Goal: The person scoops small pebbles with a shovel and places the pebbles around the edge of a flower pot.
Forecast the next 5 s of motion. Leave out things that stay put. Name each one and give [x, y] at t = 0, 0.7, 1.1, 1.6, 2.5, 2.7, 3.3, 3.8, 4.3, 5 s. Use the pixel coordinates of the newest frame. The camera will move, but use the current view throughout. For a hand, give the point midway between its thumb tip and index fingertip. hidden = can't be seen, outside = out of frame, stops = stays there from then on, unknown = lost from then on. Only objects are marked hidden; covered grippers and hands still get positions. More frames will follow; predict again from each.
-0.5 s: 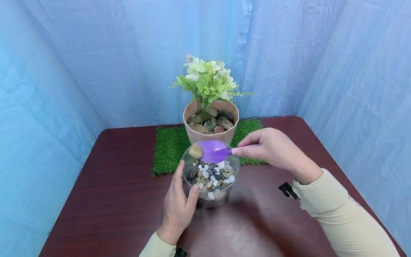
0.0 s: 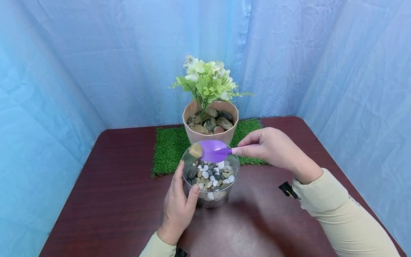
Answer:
small purple shovel: [217, 151] [220, 152] [221, 146] [232, 131] [239, 123] [239, 123] [237, 121] [235, 121] [234, 122] [220, 156]
round tan pebble: [196, 151] [200, 152] [202, 145] [212, 127] [220, 120] [220, 120] [205, 125] stops
right hand: [237, 153] [240, 154] [241, 148] [250, 133] [255, 125] [255, 124] [253, 123] [253, 124] [251, 125] [238, 154]

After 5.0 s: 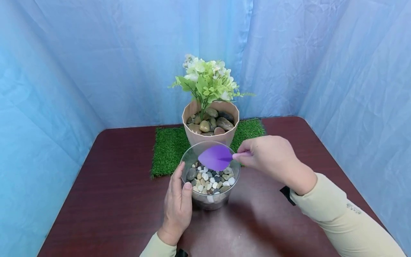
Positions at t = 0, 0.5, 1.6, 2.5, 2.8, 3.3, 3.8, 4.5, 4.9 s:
small purple shovel: [220, 158] [214, 165] [211, 171] [209, 175] [209, 175] [210, 171] [212, 165] [215, 148] [213, 132]
dark gray pebble: [191, 173] [191, 173] [191, 173] [189, 176] [190, 175] [190, 170] [193, 162] [197, 143] [197, 126]
right hand: [238, 157] [231, 163] [227, 169] [224, 174] [224, 173] [225, 169] [229, 164] [235, 151] [230, 137]

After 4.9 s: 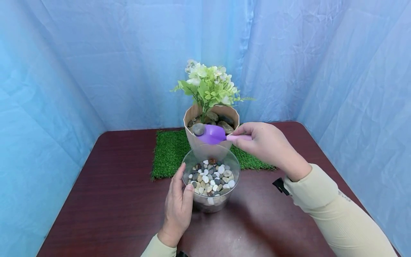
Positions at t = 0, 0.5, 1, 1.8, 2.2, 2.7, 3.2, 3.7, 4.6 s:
small purple shovel: [215, 135] [211, 126] [207, 125] [206, 126] [205, 127] [205, 125] [208, 130] [210, 129] [240, 124]
dark gray pebble: [198, 129] [197, 120] [194, 119] [195, 122] [191, 120] [193, 117] stops
right hand: [231, 140] [223, 130] [218, 128] [216, 129] [217, 129] [215, 129] [223, 136] [224, 134] [254, 140]

